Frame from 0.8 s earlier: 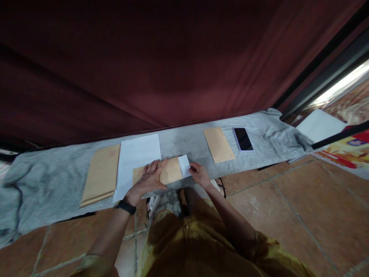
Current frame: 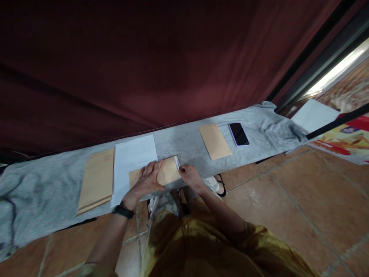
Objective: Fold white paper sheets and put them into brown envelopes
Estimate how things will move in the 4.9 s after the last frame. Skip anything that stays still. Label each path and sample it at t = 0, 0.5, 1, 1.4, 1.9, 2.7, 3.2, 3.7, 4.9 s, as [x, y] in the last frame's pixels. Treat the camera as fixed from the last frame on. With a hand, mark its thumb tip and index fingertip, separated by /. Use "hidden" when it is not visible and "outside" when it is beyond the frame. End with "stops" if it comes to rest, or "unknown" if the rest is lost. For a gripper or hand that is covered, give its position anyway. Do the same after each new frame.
brown envelope: [155, 175] [155, 174] [155, 175] [155, 174] [155, 174] [155, 177] [155, 178] [154, 175] [177, 153]
left hand: [162, 188]/[161, 161] [163, 188]/[162, 161] [163, 188]/[162, 163] [162, 188]/[163, 164] [166, 188]/[168, 167] [174, 187]/[177, 172] [173, 186]/[177, 173] [179, 188]/[179, 175] [176, 176]/[178, 171]
right hand: [181, 171]/[179, 173] [179, 172]/[179, 175] [181, 174]/[180, 177] [181, 173]/[181, 177] [181, 174]/[182, 177] [176, 173]/[179, 174] [178, 157]/[176, 155] [171, 159]/[174, 160] [189, 167]/[189, 167]

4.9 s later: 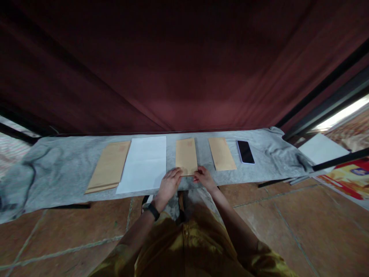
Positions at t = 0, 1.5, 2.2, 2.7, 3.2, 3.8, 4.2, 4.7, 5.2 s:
left hand: [180, 178]/[183, 173] [192, 189]/[192, 177] [184, 189]/[187, 176] [185, 189]/[183, 175] [182, 189]/[186, 176] [181, 190]/[181, 176] [186, 187]/[184, 175] [178, 179]/[182, 179] [178, 178]/[182, 179]
right hand: [194, 172]/[194, 172] [197, 172]/[196, 173] [189, 186]/[187, 175] [193, 184]/[191, 174] [188, 187]/[188, 175] [192, 187]/[191, 176] [192, 186]/[192, 175] [193, 180]/[191, 178] [190, 178]/[188, 177]

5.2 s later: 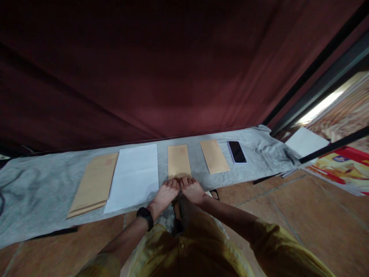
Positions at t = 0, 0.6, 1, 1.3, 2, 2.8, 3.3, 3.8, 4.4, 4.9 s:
left hand: [172, 187]/[176, 187] [171, 186]/[175, 183] [170, 184]/[174, 184] [168, 185]/[172, 184] [170, 179]/[166, 165] [184, 179]/[182, 184] [184, 181]/[181, 187] [179, 185]/[179, 183] [189, 197]/[186, 183] [191, 197]/[186, 183]
right hand: [184, 186]/[182, 184] [183, 184]/[181, 184] [186, 183]/[184, 182] [193, 183]/[191, 182] [188, 173]/[185, 168] [187, 181]/[189, 182] [201, 184]/[198, 183] [192, 192]/[190, 181] [189, 188]/[186, 179] [182, 175]/[178, 167]

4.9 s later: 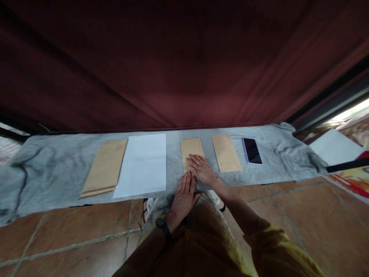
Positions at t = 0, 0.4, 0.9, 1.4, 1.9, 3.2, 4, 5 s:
brown envelope: [194, 156] [194, 159] [194, 157] [195, 159] [195, 157] [232, 151] [230, 152] [228, 151]
left hand: [198, 193]/[194, 178] [198, 193]/[195, 178] [193, 193]/[195, 178] [188, 196]/[188, 180] [187, 195]/[188, 180] stops
right hand: [191, 169]/[187, 161] [191, 154]/[189, 147] [198, 190]/[195, 178] [209, 186]/[206, 176] [206, 173]/[209, 171] [235, 164]/[239, 169] [233, 165]/[236, 169] [233, 167]/[232, 170]

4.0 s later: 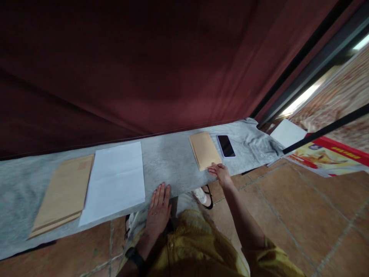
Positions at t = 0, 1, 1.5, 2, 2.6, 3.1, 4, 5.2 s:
left hand: [167, 203]/[169, 187] [167, 202]/[169, 187] [168, 202]/[169, 187] [168, 202]/[169, 187] [192, 180]/[191, 167] [200, 171]/[201, 167] [201, 171]/[201, 172] [134, 206]/[124, 196]

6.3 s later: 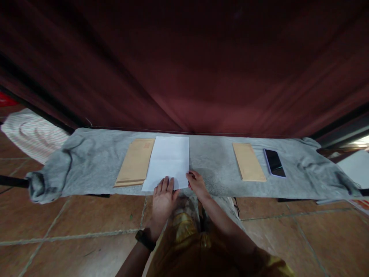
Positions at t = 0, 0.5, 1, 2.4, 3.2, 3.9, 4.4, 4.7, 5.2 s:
white paper sheet: [169, 162] [169, 162] [169, 161] [213, 172] [214, 168] stops
left hand: [177, 190]/[173, 180] [175, 189]/[172, 181] [170, 185]/[172, 181] [200, 182]/[201, 174] [202, 183]/[204, 175] [213, 178]/[212, 168] [202, 170]/[200, 162] [203, 172]/[202, 165] [215, 176]/[214, 168]
right hand: [187, 174]/[185, 174] [187, 178]/[185, 170] [191, 178]/[189, 176] [232, 177]/[230, 173] unknown

